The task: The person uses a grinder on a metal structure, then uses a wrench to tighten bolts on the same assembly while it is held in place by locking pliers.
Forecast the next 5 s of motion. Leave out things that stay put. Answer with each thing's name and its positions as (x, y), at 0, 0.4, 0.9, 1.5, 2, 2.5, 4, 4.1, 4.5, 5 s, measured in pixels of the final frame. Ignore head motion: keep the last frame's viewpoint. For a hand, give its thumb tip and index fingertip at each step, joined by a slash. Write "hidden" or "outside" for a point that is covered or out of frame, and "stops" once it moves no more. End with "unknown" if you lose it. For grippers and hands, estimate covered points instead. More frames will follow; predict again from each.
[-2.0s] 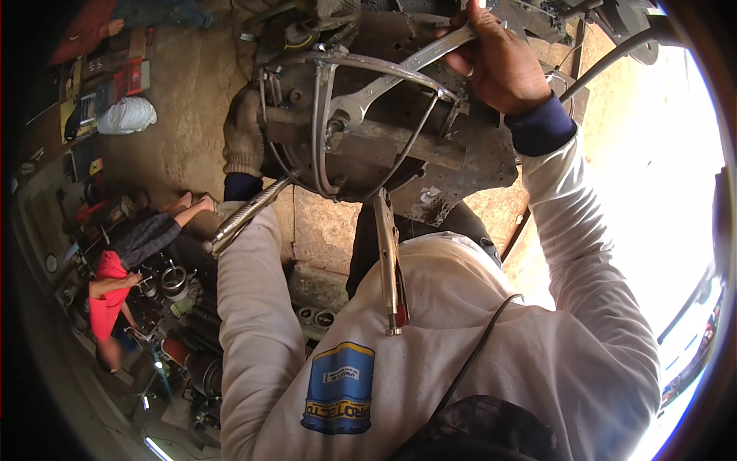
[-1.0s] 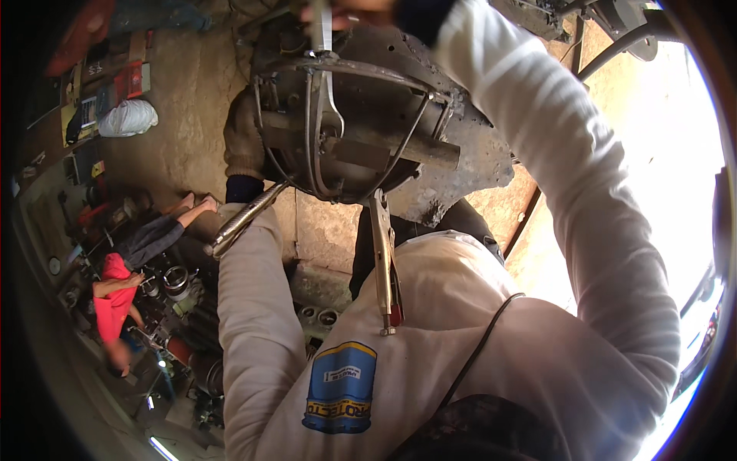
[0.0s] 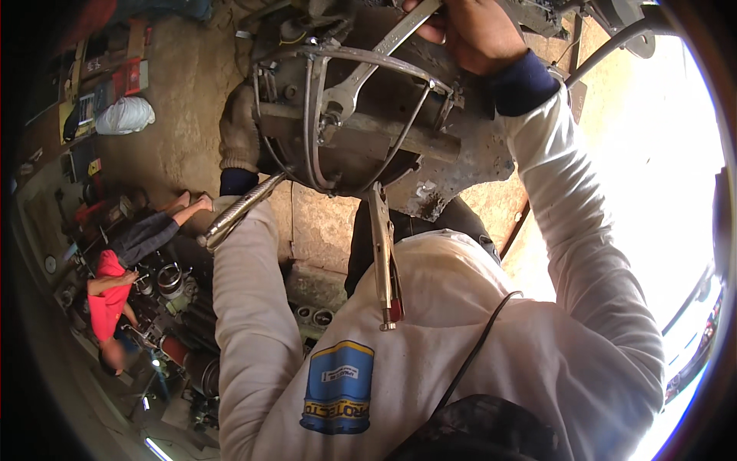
steel combination wrench: (380, 52) (401, 72) (296, 60) (387, 61) (404, 74) (317, 66) (377, 9) stops
small hex nut: (330, 116) (328, 121) (330, 123) (337, 124) (342, 125) (332, 131) (346, 140) stops
left hand: (242, 91)/(252, 84) (241, 91)/(254, 85) (245, 96)/(251, 84) (248, 95)/(258, 88) (248, 97)/(255, 88) (248, 98)/(256, 89) (264, 111)/(254, 90) (264, 109)/(256, 90) (259, 104)/(258, 88) (257, 107)/(261, 88)
right hand: outside (461, 15)/(436, 26) outside/(264, 17) outside/(425, 6) (471, 13)/(442, 25) outside (358, 146)/(333, 125) (360, 146)/(334, 128) (364, 145)/(321, 128) (359, 141)/(326, 132)

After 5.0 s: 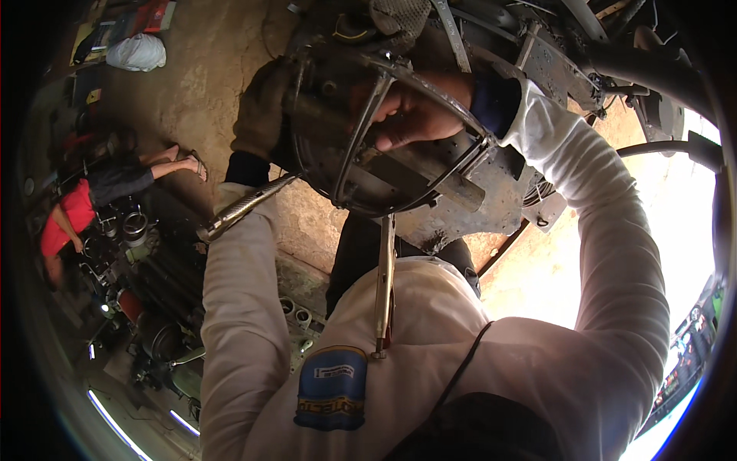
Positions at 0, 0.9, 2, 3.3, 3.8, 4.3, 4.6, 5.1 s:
left hand: (284, 82)/(293, 63) (285, 76)/(292, 62) (284, 76)/(292, 63) (288, 74)/(291, 57) (285, 71)/(287, 57) (306, 107)/(278, 61) (312, 99)/(260, 52) (346, 99)/(301, 44)

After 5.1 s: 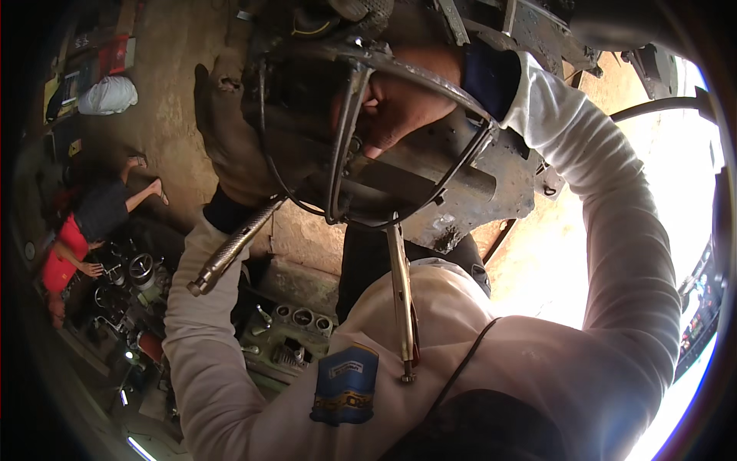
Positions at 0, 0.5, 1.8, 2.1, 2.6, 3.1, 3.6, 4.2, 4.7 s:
left hand: (318, 106)/(251, 57) (277, 119)/(240, 81) (350, 204)/(350, 198) (345, 215)/(351, 199) (333, 222)/(342, 211) (332, 214)/(342, 204) (335, 213)/(341, 202) (339, 209)/(345, 191) (328, 267)/(315, 243)
right hand: (370, 163)/(339, 140) (373, 166)/(341, 144) (371, 153)/(335, 137) (371, 154)/(345, 130) (363, 148)/(346, 129) (366, 144)/(350, 132) (366, 145)/(350, 133) (360, 122)/(345, 112) (391, 62)/(374, 51)

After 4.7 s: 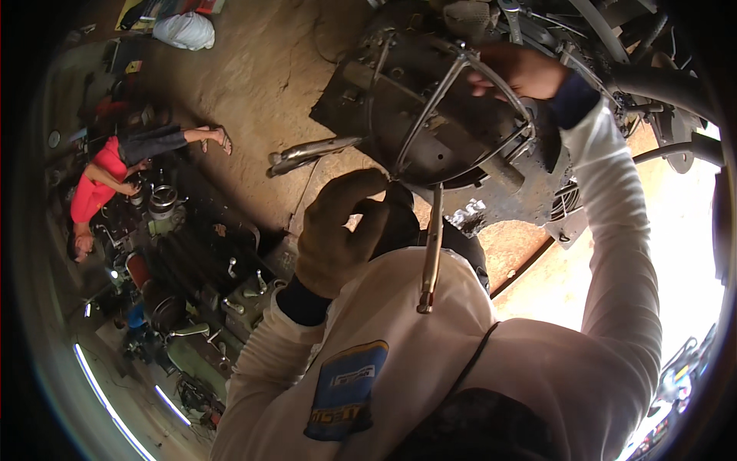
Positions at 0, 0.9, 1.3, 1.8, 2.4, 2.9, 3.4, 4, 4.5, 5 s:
silver locking pliers: (311, 151) hidden hidden hidden (333, 155) (295, 138) outside (519, 48) (489, 21) (489, 21)
locking pliers with red lever: (433, 247) (433, 247) (433, 247) (433, 247) (433, 247) (433, 247) (433, 247) (434, 250) (424, 222) (584, 148)
left hand: (376, 207)/(376, 179) (335, 160)/(336, 135) (361, 169)/(357, 145) (357, 178)/(356, 154) (340, 193)/(340, 167) (285, 126)/(327, 123) outside (496, 49)/(544, 53) (492, 67)/(510, 55) (452, 50)/(470, 38)
right hand: (469, 74)/(456, 64) (295, 163)/(326, 156) (312, 151)/(341, 158) (321, 148)/(341, 156) (338, 160)/(352, 154) (254, 165)/(260, 151) (435, 308)/(486, 305) (443, 267)/(421, 276) (422, 281)/(412, 279) (576, 218)/(570, 205)

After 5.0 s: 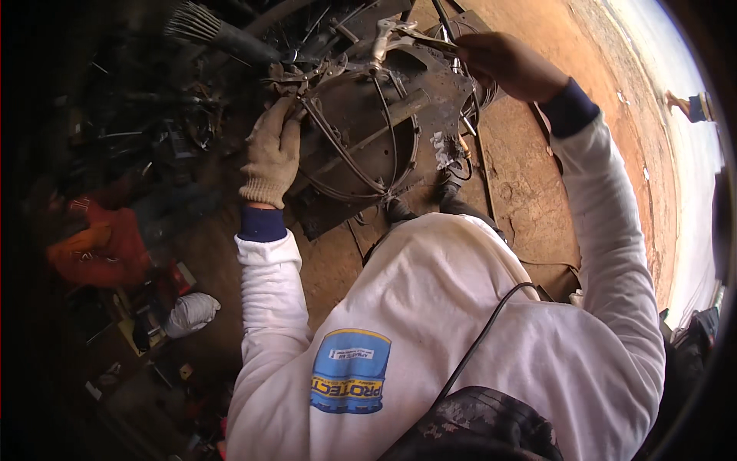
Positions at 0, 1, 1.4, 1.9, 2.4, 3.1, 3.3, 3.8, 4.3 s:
locking pliers with red lever: (391, 37) (330, 39) stops
flat metal bar: (366, 134) (366, 134) (366, 134) (366, 134) (366, 134) (366, 134) (366, 134) (352, 145) (354, 143)
left hand: (296, 117)/(293, 100) (288, 120)/(277, 109) (293, 152)/(292, 159) (293, 147)/(299, 149) (285, 130)/(277, 126) (284, 133)/(277, 128) (277, 164)/(262, 150) (307, 193)/(293, 175) (314, 200)/(298, 183)
right hand: (457, 56)/(451, 60) (387, 130)/(402, 126) (388, 140)/(398, 142) (386, 142)/(401, 141) (372, 98)/(386, 95) (383, 97)/(380, 92) (405, 87)/(406, 68) (422, 104)/(418, 84) (415, 93)/(415, 77)

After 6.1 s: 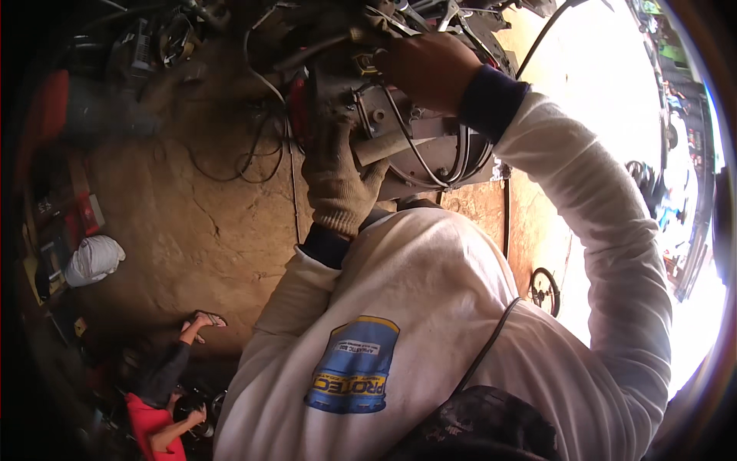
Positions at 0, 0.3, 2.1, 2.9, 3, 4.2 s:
locking pliers with red lever: (451, 14) (451, 14) (451, 14) (468, 17) (465, 16) (422, 33)
curved metal rod cage: (428, 133) (435, 126) (437, 117) stops
flat metal bar: (409, 136) (414, 133) (436, 129) stops
left hand: (384, 161)/(354, 118) (382, 174)/(349, 109) (373, 177)/(343, 117) (318, 100)/(311, 77) (319, 83)/(314, 63) (336, 59)/(328, 24)
right hand: (392, 74)/(384, 64) (396, 89)/(398, 69) (452, 172)/(471, 174) (486, 51)/(489, 52) (485, 51)/(487, 51) (409, 1)/outside

